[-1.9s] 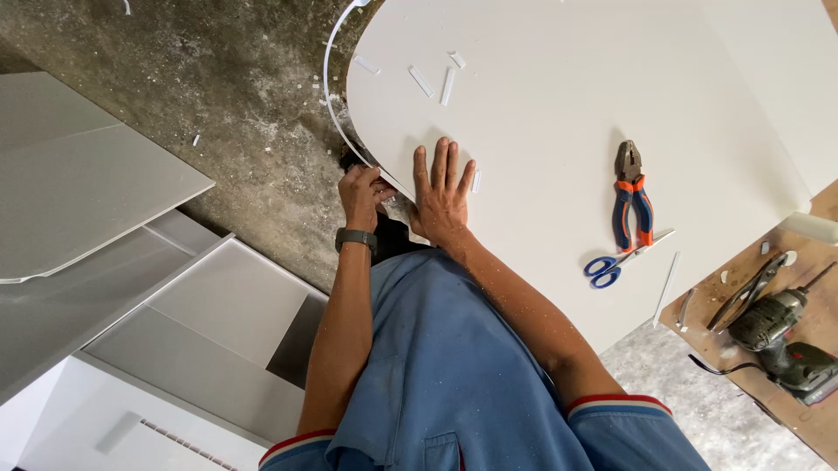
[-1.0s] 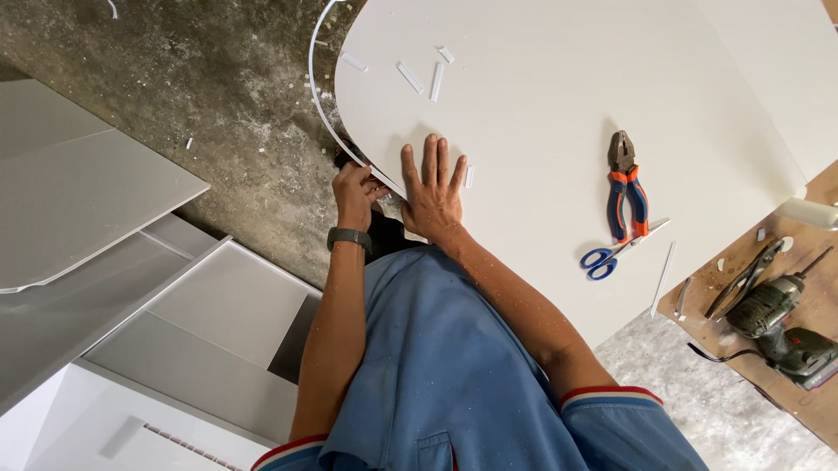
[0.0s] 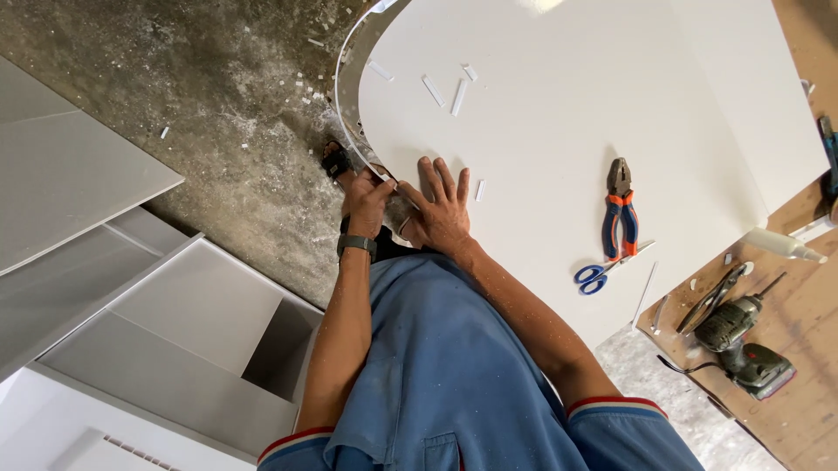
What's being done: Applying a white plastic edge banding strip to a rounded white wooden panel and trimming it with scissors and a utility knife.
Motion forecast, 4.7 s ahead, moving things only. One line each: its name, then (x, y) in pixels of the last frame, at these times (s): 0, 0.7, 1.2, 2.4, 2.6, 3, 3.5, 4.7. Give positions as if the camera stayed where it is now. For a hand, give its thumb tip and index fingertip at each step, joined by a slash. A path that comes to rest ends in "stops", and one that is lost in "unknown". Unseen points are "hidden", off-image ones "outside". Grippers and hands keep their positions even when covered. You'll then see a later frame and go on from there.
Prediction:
left hand: (392, 180)/(389, 168) (369, 155)/(381, 165) (368, 155)/(379, 167) (367, 155)/(377, 172) (368, 156)/(378, 168) (379, 163)/(384, 171) (398, 178)/(392, 176) (388, 189)/(388, 179)
right hand: (412, 212)/(400, 184) (394, 179)/(380, 167) (398, 188)/(376, 186) (386, 181)/(399, 180) (386, 176)/(400, 178) (418, 194)/(424, 211) (393, 176)/(381, 164) (400, 198)/(390, 183)

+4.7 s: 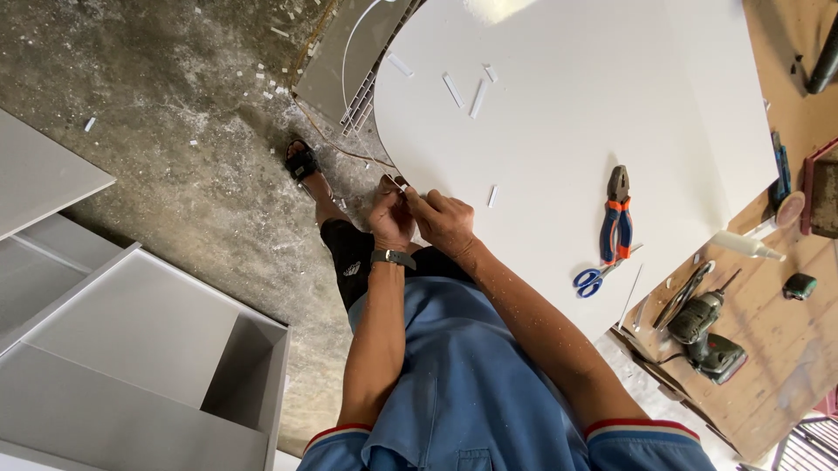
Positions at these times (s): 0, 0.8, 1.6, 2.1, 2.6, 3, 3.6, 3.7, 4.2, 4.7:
long white plastic edge banding strip: (344, 59) (352, 58) (343, 56) (350, 46) (345, 60) (357, 47) (359, 39) (353, 42) stops
left hand: (393, 192)/(394, 182) (416, 190)/(420, 187) (407, 187)/(405, 192) (404, 183)/(407, 190) (400, 181)/(403, 186) (405, 177)/(409, 171) (407, 188)/(402, 177) (404, 190)/(397, 182) (401, 184)/(399, 182) (404, 191)/(395, 182)
right hand: (414, 202)/(406, 186) (415, 198)/(409, 189) (418, 200)/(424, 186) (435, 196)/(436, 181) (489, 178)/(490, 164) (495, 173)/(494, 162) stops

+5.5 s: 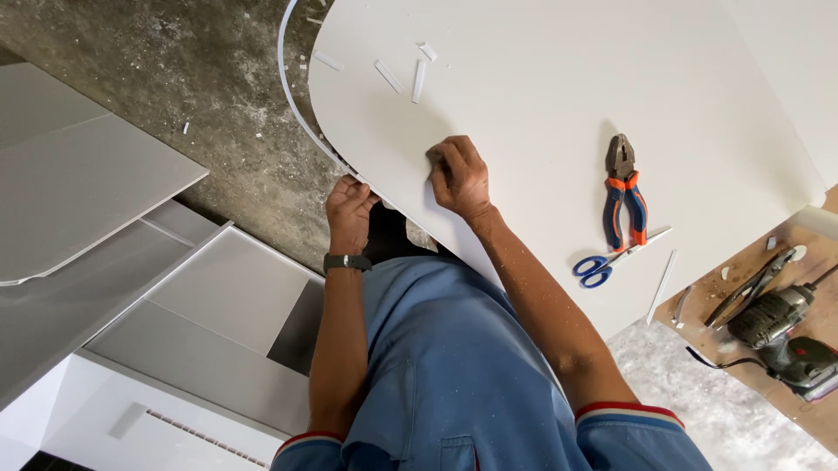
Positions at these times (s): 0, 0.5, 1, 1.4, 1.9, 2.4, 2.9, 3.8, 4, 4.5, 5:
long white plastic edge banding strip: (280, 55) (290, 73) (291, 79) (288, 76) (285, 70) (286, 56) (287, 62) (316, 120) (332, 126) hidden hidden
left hand: (366, 184)/(361, 174) (374, 180)/(372, 172) (363, 178)/(366, 173) (361, 174)/(369, 177) (395, 192)/(360, 170) (368, 189)/(386, 166) (362, 170)/(378, 152) (406, 205)/(428, 185) (433, 222)/(454, 212) (492, 288)/(464, 255) (405, 214)/(397, 187)
right hand: (442, 164)/(435, 155) (436, 169)/(430, 156) (436, 167)/(427, 154) (435, 167)/(427, 154) (427, 167)/(420, 151) (433, 171)/(427, 156) (430, 173)/(425, 153) (422, 175)/(422, 149) (422, 168)/(422, 146) (492, 214)/(470, 201) (514, 221)/(493, 201)

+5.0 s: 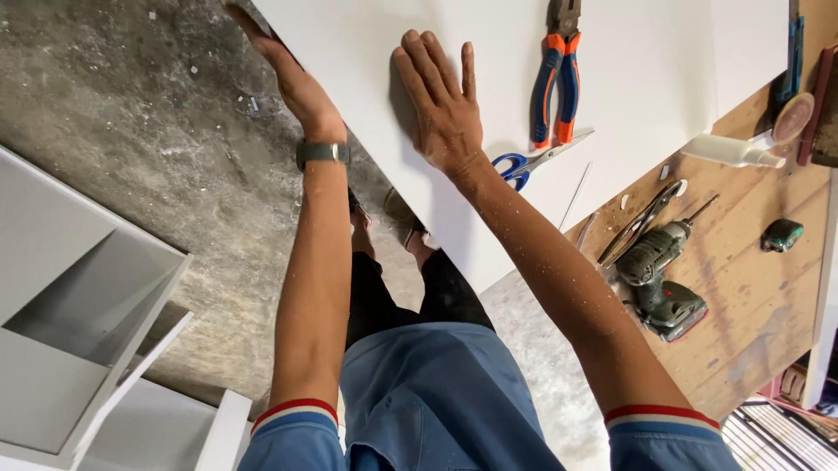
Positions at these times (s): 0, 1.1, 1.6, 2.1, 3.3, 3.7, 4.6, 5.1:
white glue bottle with nozzle: (728, 152) (728, 152) (728, 152) (728, 152) hidden hidden (696, 186) (677, 190)
left hand: (262, 50)/(254, 19) (436, 244)/(417, 222) (453, 270)/(444, 254) (457, 285)/(466, 274) (466, 260)/(459, 271) (464, 258)/(457, 268) (455, 246)/(449, 256) (468, 266)/(453, 261)

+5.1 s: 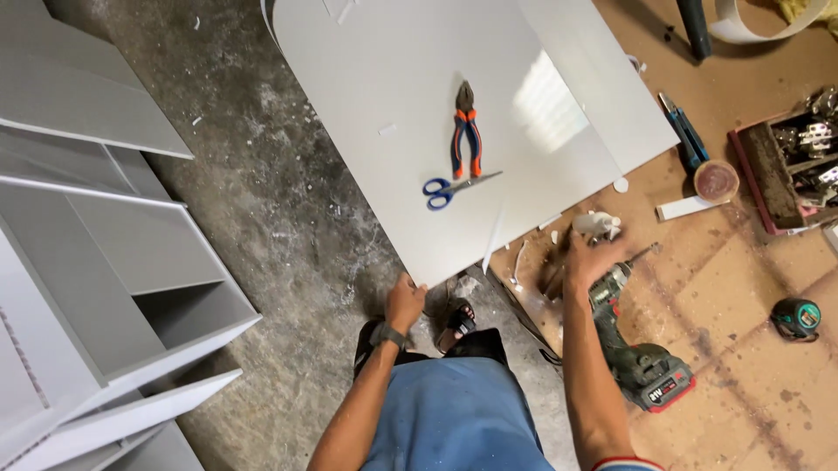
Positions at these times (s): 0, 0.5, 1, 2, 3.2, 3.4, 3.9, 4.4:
long white plastic edge banding strip: (266, 16) (266, 16) (266, 16) outside outside outside outside outside
left hand: (425, 285)/(415, 283) (264, 210)/(275, 206) outside outside (306, 65)/(298, 73) (308, 69)/(299, 75) (304, 67)/(296, 68) (307, 64)/(296, 61)
right hand: (576, 231)/(622, 226) (382, 222)/(406, 207) (319, 131)/(315, 141) (271, 35)/(294, 77) (292, 35)/(295, 64) (295, 40)/(297, 65) (290, 26)/(293, 52) (288, 23)/(290, 41)

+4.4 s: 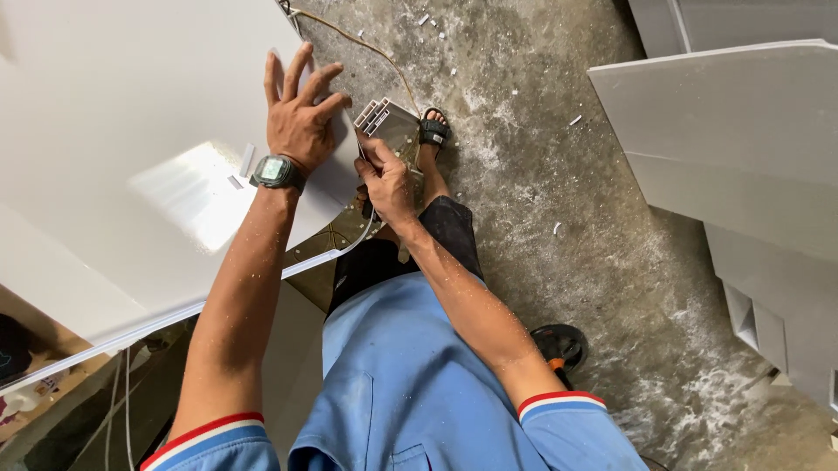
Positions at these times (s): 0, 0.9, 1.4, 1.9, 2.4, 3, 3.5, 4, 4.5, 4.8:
long white plastic edge banding strip: (356, 245) (352, 252) (349, 250) (352, 246) (348, 243) (363, 238) (350, 249) (333, 257) (340, 250) (348, 247)
left hand: (330, 105)/(346, 109) (336, 119)/(355, 124) (345, 120)/(356, 124) (313, 84)/(320, 71) (187, 335)/(185, 332) (124, 308)/(131, 321) (100, 343)/(103, 338) (99, 405)/(108, 398) (108, 378)/(117, 370) (110, 378)/(116, 370)
right hand: (356, 162)/(355, 137) (358, 180)/(360, 154) (344, 174)/(354, 132) (345, 170)/(354, 123) (348, 172)/(352, 132) (364, 159)/(367, 116) (357, 165)/(362, 123) (359, 167)/(363, 124) (358, 167)/(361, 124) (369, 160)/(374, 116)

